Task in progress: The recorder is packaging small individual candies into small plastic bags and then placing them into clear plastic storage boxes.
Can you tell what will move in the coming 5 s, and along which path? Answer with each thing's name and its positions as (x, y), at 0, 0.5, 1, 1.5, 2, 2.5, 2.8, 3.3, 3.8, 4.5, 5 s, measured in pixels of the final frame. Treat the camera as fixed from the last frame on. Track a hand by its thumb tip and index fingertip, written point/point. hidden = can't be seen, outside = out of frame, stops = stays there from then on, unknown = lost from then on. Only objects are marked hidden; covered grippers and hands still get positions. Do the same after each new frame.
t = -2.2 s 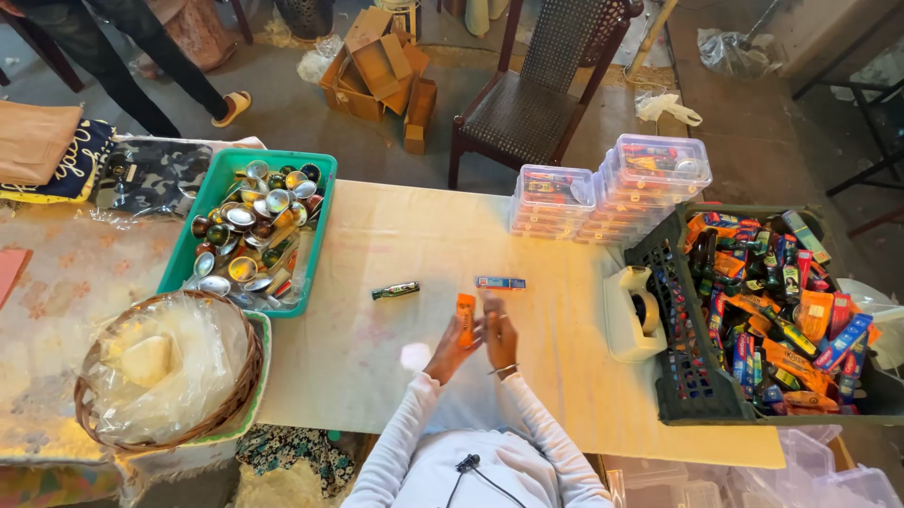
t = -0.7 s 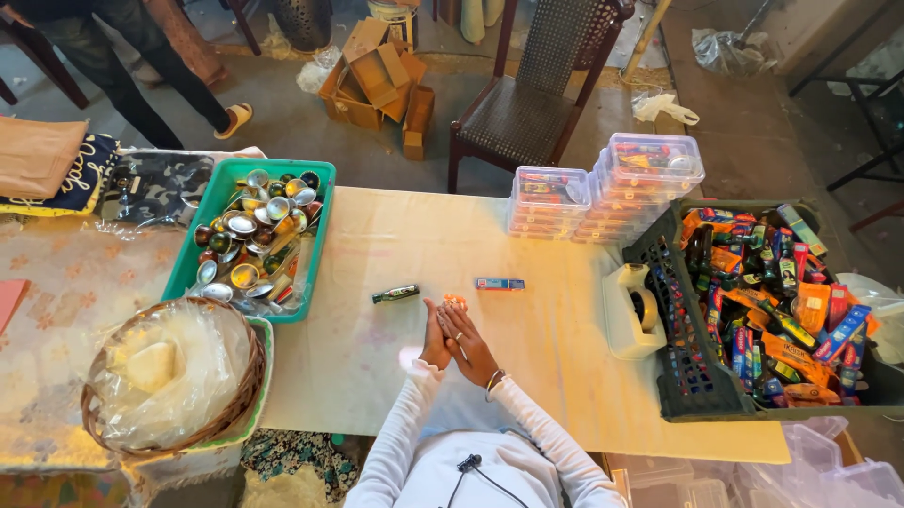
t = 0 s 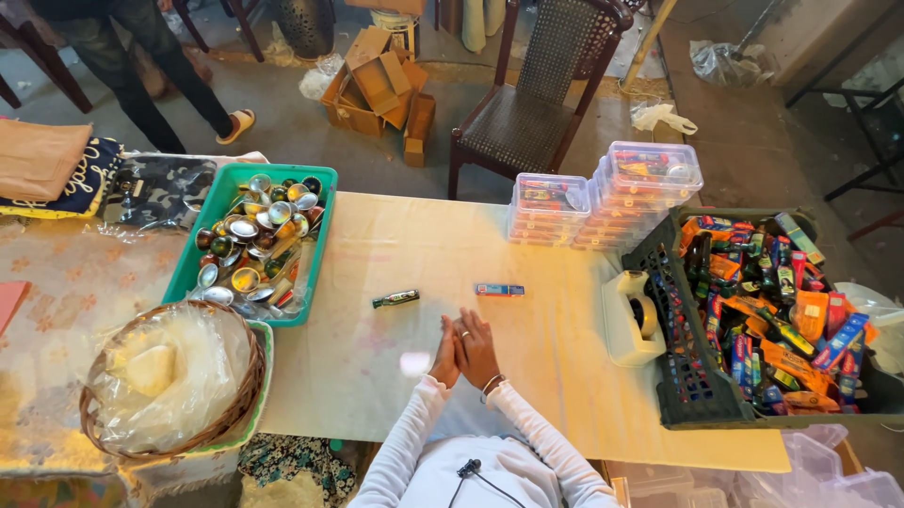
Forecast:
small orange packet: (469, 337) (477, 352) (475, 353) (474, 354) (472, 355) (399, 329) (392, 320) stops
slim blue and red box: (499, 289) (499, 289) (499, 289) (499, 289) (499, 289) (504, 291) (486, 314) (477, 309) (465, 330) (468, 334) (470, 337)
small brown cloth: hidden (488, 320) (486, 314) (466, 315) (473, 319) (478, 321) (481, 323) hidden hidden hidden hidden
left hand: (446, 315)/(470, 315) (480, 340)/(484, 337) (477, 321)/(477, 313) (456, 319)/(479, 315) (474, 335)/(482, 349) (429, 343)/(408, 324) (454, 351)/(441, 334) (475, 339)/(480, 336) (460, 323)/(458, 309) (471, 330)/(463, 329) (469, 330)/(462, 327)
right hand: (456, 337)/(456, 318) (497, 317)/(491, 325) (490, 322)/(472, 318) (465, 329)/(466, 310) (473, 330)/(473, 339) (498, 301)/(508, 280) (489, 322)/(495, 312) (478, 312)/(485, 305) (475, 318)/(472, 338) (473, 346)/(480, 328) (471, 341)/(477, 328)

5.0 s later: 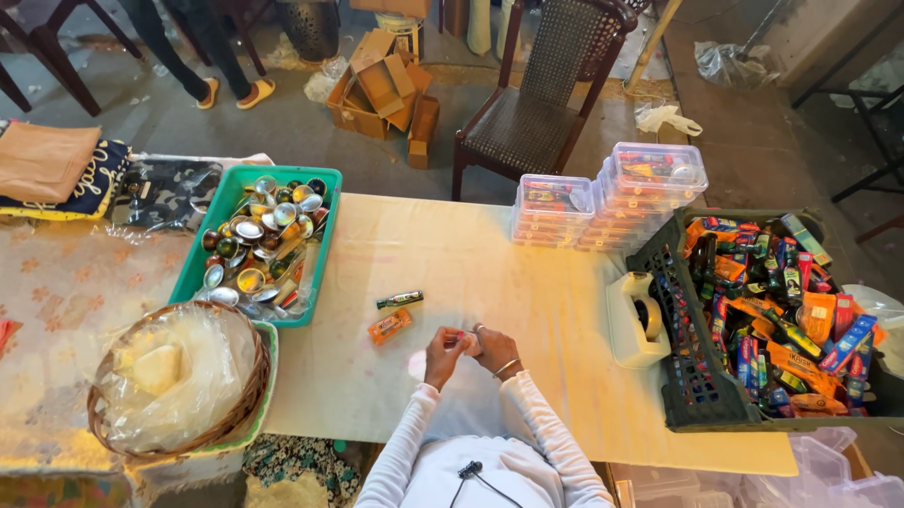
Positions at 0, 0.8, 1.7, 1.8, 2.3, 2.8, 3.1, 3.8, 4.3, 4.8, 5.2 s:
slim blue and red box: (468, 341) (486, 337) (483, 320) (484, 328) (501, 354) (496, 333) (492, 349) (497, 331) (503, 339) (503, 346) (506, 348)
small brown cloth: hidden (512, 320) (473, 313) (479, 317) (509, 335) (511, 331) (511, 328) hidden hidden (507, 346) (506, 342)
left hand: (468, 334)/(461, 331) (466, 337)/(469, 337) (480, 334)/(473, 323) (486, 345)/(478, 330) (493, 351)/(496, 376) (487, 345)/(492, 363) (483, 357)/(478, 375) (495, 351)/(491, 350) (487, 348)/(495, 367) (496, 362)/(483, 362) (494, 364)/(492, 377)
right hand: (470, 345)/(476, 333) (496, 311)/(496, 316) (505, 310)/(479, 308) (490, 317)/(476, 316) (526, 310)/(518, 314) (485, 322)/(484, 324) (507, 316)/(510, 316) (500, 316)/(493, 321) (493, 326)/(496, 328) (511, 319)/(517, 322) (511, 318)/(513, 322)

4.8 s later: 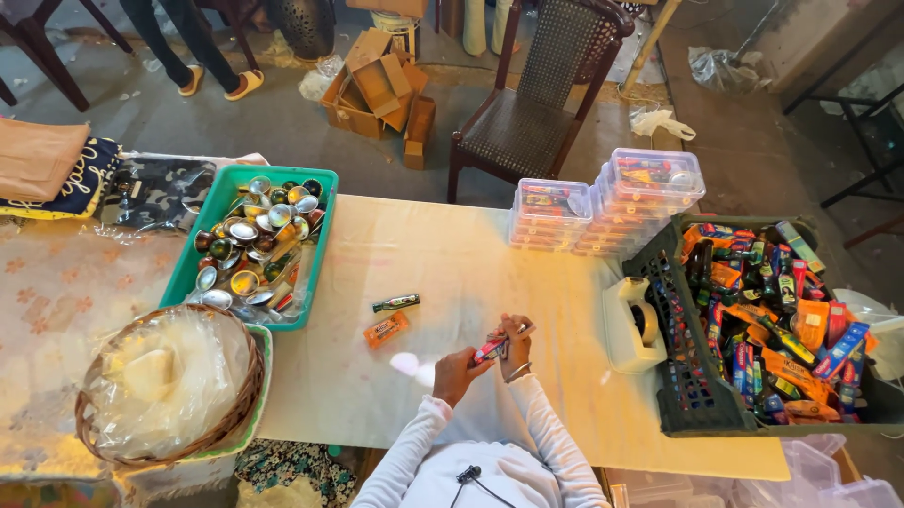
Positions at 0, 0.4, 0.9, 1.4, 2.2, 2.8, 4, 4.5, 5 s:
slim blue and red box: (499, 344) (502, 346) (501, 341) (497, 337) (486, 351) (482, 351) (473, 336) (464, 342) (466, 334)
small brown cloth: (503, 344) (502, 340) (493, 346) (492, 344) (492, 342) hidden hidden hidden (485, 336)
left hand: (492, 360)/(479, 360) (490, 362)/(488, 375) (483, 353)/(490, 369) (494, 359)/(479, 353) (476, 355)/(475, 375) (476, 358)/(467, 370) (475, 331)/(473, 319) (468, 336)/(462, 339) (448, 324)/(449, 322)
right hand: (507, 317)/(512, 320) (507, 315)/(509, 320) (495, 324)/(496, 322) (502, 319)/(504, 317) (501, 311)/(502, 320) (489, 327)/(489, 337) (462, 345)/(474, 330) (468, 346)/(473, 338) (463, 346)/(477, 332)

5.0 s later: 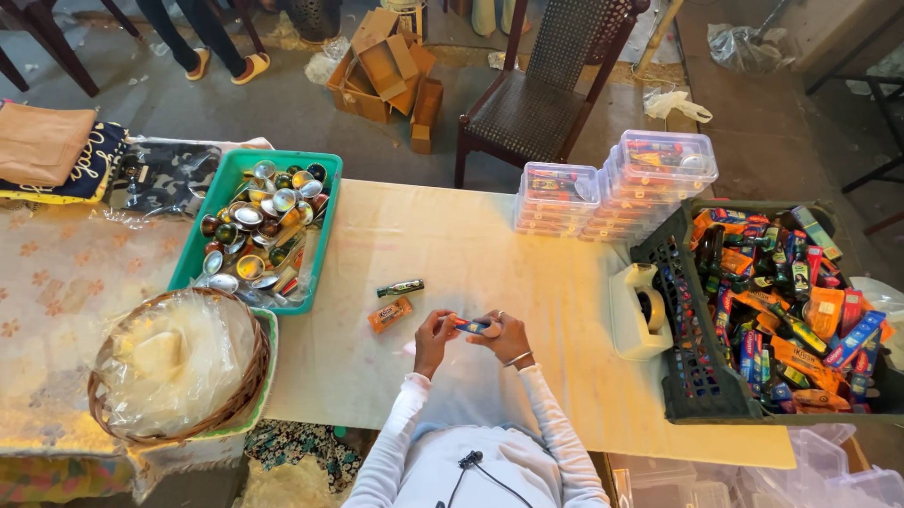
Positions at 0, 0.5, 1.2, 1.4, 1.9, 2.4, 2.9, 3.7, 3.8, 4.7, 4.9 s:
slim blue and red box: (470, 326) (497, 320) (494, 329) (497, 331) (497, 331) (495, 330) (496, 314) (506, 318) stops
small brown cloth: (489, 327) (497, 328) (507, 329) (501, 333) (513, 322) (508, 329) (517, 322) hidden hidden hidden hidden
left hand: (452, 315)/(453, 314) (486, 331)/(483, 329) (481, 334)/(480, 321) (487, 347)/(490, 327) (479, 331)/(487, 333) (484, 342)/(480, 330) (471, 331)/(474, 313) (496, 350)/(496, 336) (495, 349)/(492, 335) (493, 350)/(492, 352) (492, 344)/(493, 350)
right hand: (467, 337)/(481, 323) (499, 304)/(496, 307) (509, 302)/(506, 307) (516, 302)/(502, 312) (528, 296)/(517, 306) (509, 302)/(516, 308) (522, 301)/(517, 303) (515, 306)/(501, 308) (501, 306)/(496, 309) (489, 313)/(488, 319) (505, 306)/(500, 315)

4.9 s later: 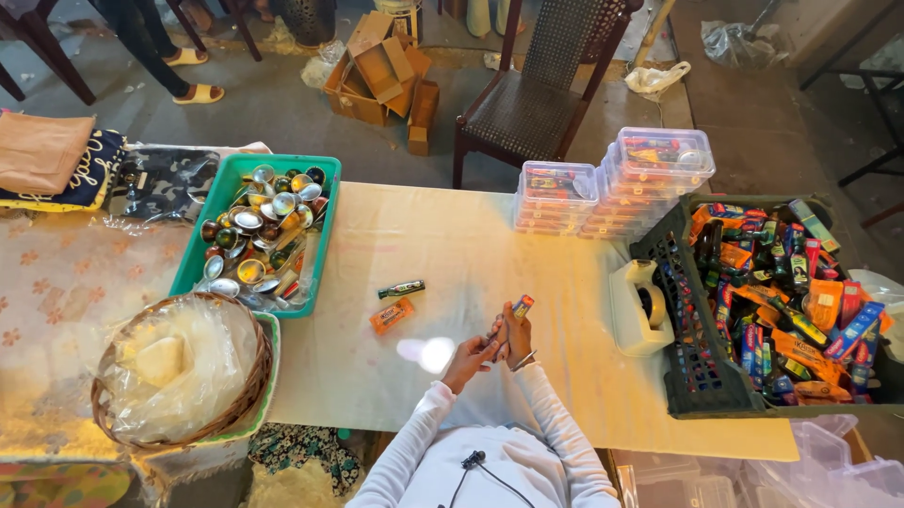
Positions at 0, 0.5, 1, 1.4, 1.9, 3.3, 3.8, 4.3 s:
slim blue and red box: (508, 320) (503, 320) (512, 322) (502, 337) (496, 348) (418, 309) stops
small brown cloth: hidden hidden hidden (513, 329) (525, 338) (581, 345) stops
left hand: (494, 342)/(495, 347) (491, 344)/(493, 350) (492, 334)/(504, 355) (492, 342)/(491, 351) (487, 357)/(474, 349) (240, 351)/(225, 338) (217, 332)/(216, 332) (215, 343)/(213, 345)
right hand: (506, 304)/(501, 312) (501, 303)/(496, 306) (515, 314)/(502, 316) (518, 303)/(519, 312) (516, 314)/(520, 331) unknown

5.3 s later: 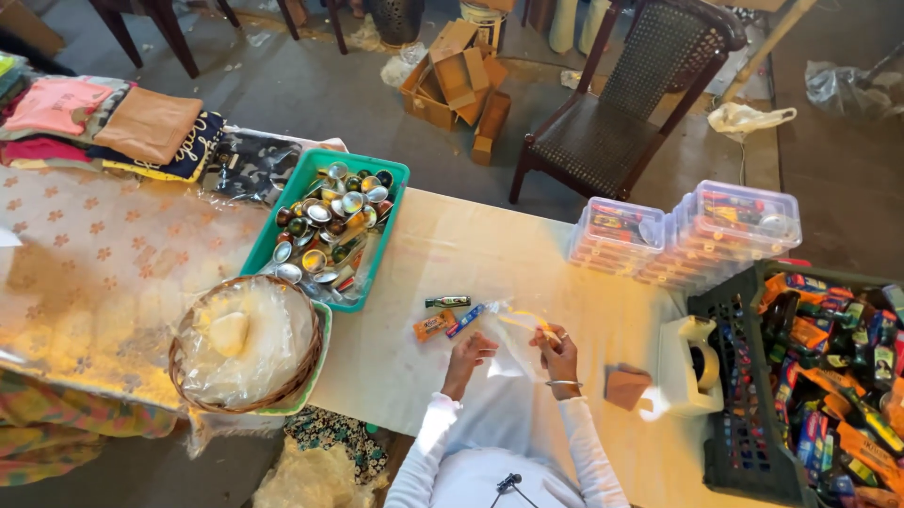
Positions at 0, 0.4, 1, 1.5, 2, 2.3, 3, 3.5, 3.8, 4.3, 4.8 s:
small clear plastic bag: (511, 336) (493, 348) (505, 338) (490, 328) (486, 330) (497, 336) (503, 329) (505, 330) (506, 332) (495, 338) (484, 333)
left hand: (479, 332)/(489, 342) (471, 331)/(470, 329) (477, 322)/(491, 324) (448, 321)/(454, 319) (459, 328)/(457, 326) (464, 336)/(466, 333) (470, 338)/(476, 336) (470, 339)/(478, 334) (468, 334)/(476, 328) (455, 331)/(464, 331) (461, 328)/(463, 313)
right hand: (542, 328)/(543, 326) (519, 337)/(514, 332) (533, 324)/(524, 329) (511, 343)/(516, 339) (509, 339)/(510, 334) (524, 337)/(526, 341) (534, 337)/(541, 336) (531, 338)/(539, 335) (536, 334)/(542, 334) (530, 343)/(512, 336) (512, 366)/(490, 339)

